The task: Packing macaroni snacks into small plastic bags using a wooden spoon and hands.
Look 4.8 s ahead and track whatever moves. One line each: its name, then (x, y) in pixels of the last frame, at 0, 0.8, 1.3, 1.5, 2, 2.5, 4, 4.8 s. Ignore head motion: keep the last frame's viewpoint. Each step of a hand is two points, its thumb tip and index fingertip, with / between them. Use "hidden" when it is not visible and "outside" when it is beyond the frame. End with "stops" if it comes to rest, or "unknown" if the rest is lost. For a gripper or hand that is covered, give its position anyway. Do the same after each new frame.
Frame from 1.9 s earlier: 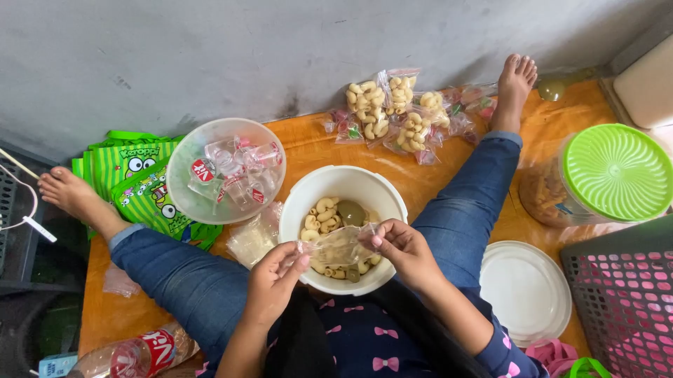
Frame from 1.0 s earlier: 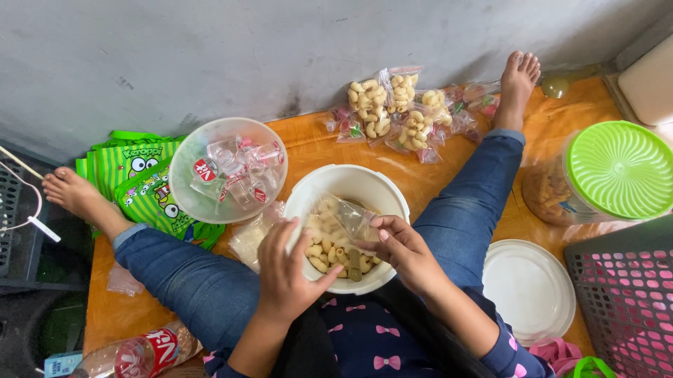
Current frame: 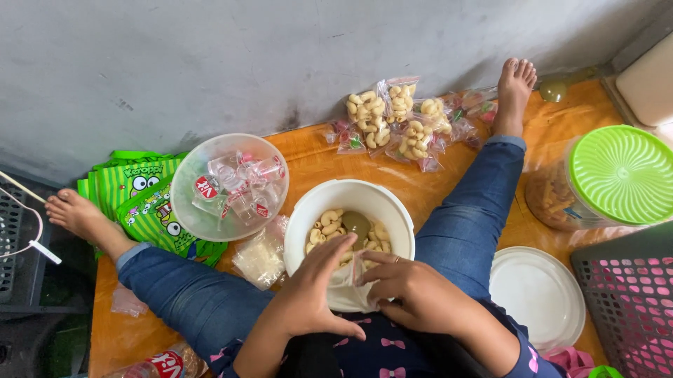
small clear plastic zip bag: (349, 275) (308, 240) (313, 246) (305, 247) (298, 244) (309, 242) stops
olive-brown wooden spoon: (356, 228) (358, 235) (362, 227) (365, 236) (375, 269) (411, 243) (355, 260) (402, 238)
left hand: (363, 337)/(353, 238) (275, 237)/(305, 201) (287, 241)/(292, 206) (305, 253)/(272, 203) (326, 252)/(265, 219) (334, 252)/(280, 207) (322, 244)/(294, 218) (325, 248)/(297, 217)
right hand: (375, 300)/(374, 309) (361, 275)/(348, 275) (359, 250)/(364, 253) (350, 245)/(365, 251) (372, 254)/(375, 262) (459, 212)/(444, 231) (362, 259)/(363, 254) (454, 215)/(441, 226)

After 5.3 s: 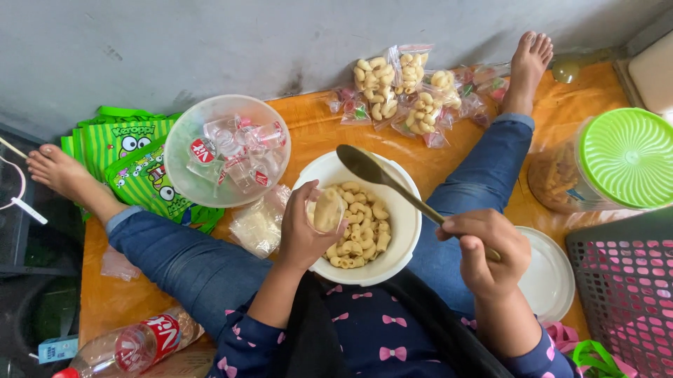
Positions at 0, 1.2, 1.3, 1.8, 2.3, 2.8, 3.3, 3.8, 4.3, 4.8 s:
olive-brown wooden spoon: (403, 192) (398, 228) (406, 225) (414, 198) (366, 189) (376, 218) (415, 218) (421, 202) (407, 197) (400, 196)
right hand: (465, 241)/(444, 228) (418, 201)/(407, 214) (448, 192)/(428, 209) (489, 224)/(451, 211) (366, 202)/(368, 197) (363, 225)/(386, 237) (474, 191)/(453, 205) (485, 180)/(462, 194) (494, 205)/(455, 212) (489, 232)/(446, 225)

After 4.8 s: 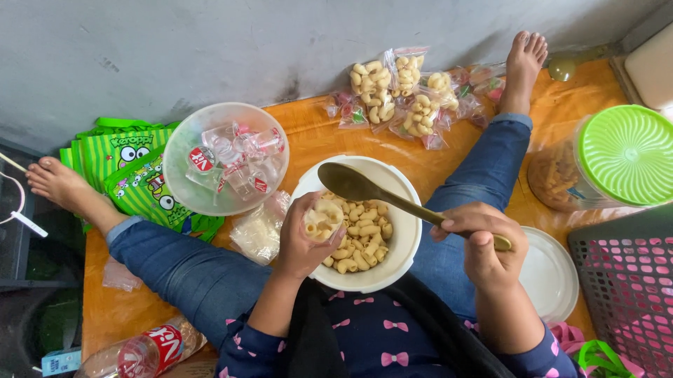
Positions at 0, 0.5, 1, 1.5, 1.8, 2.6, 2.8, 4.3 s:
olive-brown wooden spoon: (397, 202) (376, 196) (380, 236) (417, 219) (415, 202) (400, 206) (398, 201) (413, 214)
right hand: (488, 237)/(444, 229) (375, 209)/(378, 207) (365, 226)/(375, 238) (478, 188)/(454, 202) (476, 185)/(453, 195) (476, 222)/(445, 218) (474, 231)/(440, 221) (471, 191)/(449, 206)

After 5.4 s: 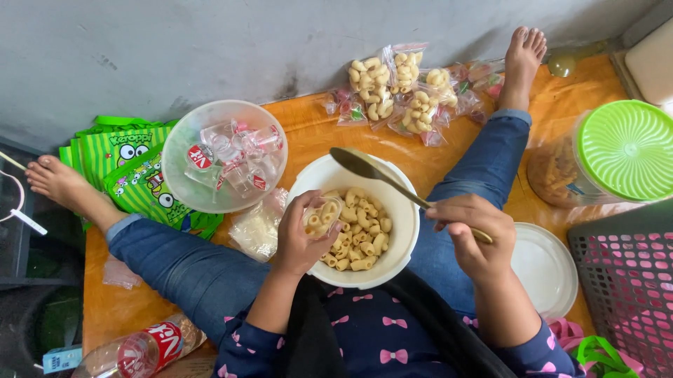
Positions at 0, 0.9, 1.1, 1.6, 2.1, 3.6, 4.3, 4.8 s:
olive-brown wooden spoon: (400, 188) (376, 236) (402, 225) (415, 204) (398, 198) (408, 221) (406, 190) (391, 196)
right hand: (451, 226)/(430, 215) (376, 218)/(381, 228) (434, 195)/(422, 213) (475, 180)/(451, 194) (463, 232)/(433, 223) (461, 185)/(439, 204) (500, 188)/(456, 194) (480, 207)/(436, 206)

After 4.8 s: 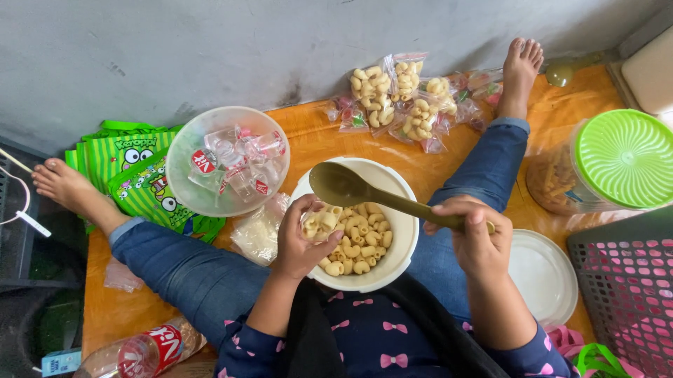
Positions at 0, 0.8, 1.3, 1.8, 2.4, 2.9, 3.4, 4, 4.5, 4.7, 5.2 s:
small clear plastic zip bag: (321, 223) (313, 213) (313, 215) (320, 217) (322, 215) (324, 221) (343, 206) (342, 218) (341, 227) stops
olive-brown wooden spoon: (391, 201) (350, 218) (404, 230) (410, 202) (393, 185) (343, 249) stops
left hand: (343, 235)/(315, 199) (331, 231)/(298, 193) (327, 228)/(285, 189) (331, 225)/(302, 191) (338, 231)/(313, 192) (346, 233)/(322, 196) (360, 248)/(328, 181) (365, 245)/(344, 198) (352, 230)/(344, 200) (350, 230)/(346, 210) (349, 222)/(345, 206)
right hand: (477, 212)/(435, 211) (346, 219)/(357, 226) (444, 195)/(426, 218) (481, 182)/(452, 197) (434, 214)/(418, 214) (346, 243)/(335, 221) (362, 189)/(365, 192) (355, 200)/(355, 201) (348, 208)/(348, 218) (347, 218)/(353, 216) (369, 188)/(373, 169)

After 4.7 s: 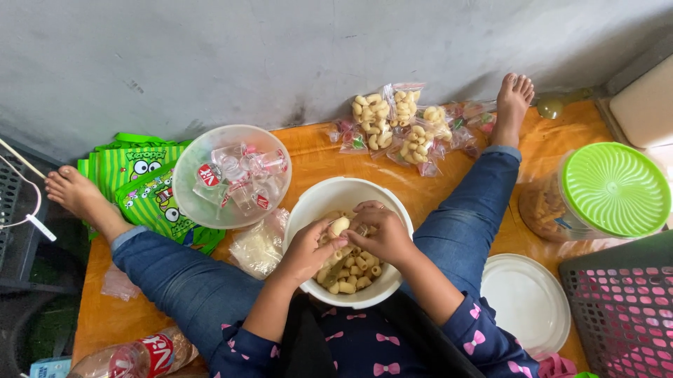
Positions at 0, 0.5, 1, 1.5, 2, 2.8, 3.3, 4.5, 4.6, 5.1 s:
small clear plastic zip bag: (336, 240) (334, 240) (334, 239) (333, 239) (336, 241) (338, 244) (338, 245) (408, 91) (416, 103) (416, 103)
left hand: (346, 245)/(343, 226) (346, 237)/(342, 221) (332, 232)/(329, 221) (330, 233)/(329, 221) (333, 235)/(334, 228) (336, 233)/(337, 229) (337, 234)/(337, 234) (244, 234)/(252, 228) (238, 221)/(237, 219) (279, 249)/(273, 243)
right hand: (344, 233)/(350, 232) (366, 205)/(370, 187) (349, 224)/(350, 222) (350, 225)/(353, 223) (345, 231)/(349, 229) (339, 234)/(344, 231) (339, 234)/(340, 234) (462, 146)/(466, 149) (443, 181)/(450, 178) (433, 218)/(437, 218)

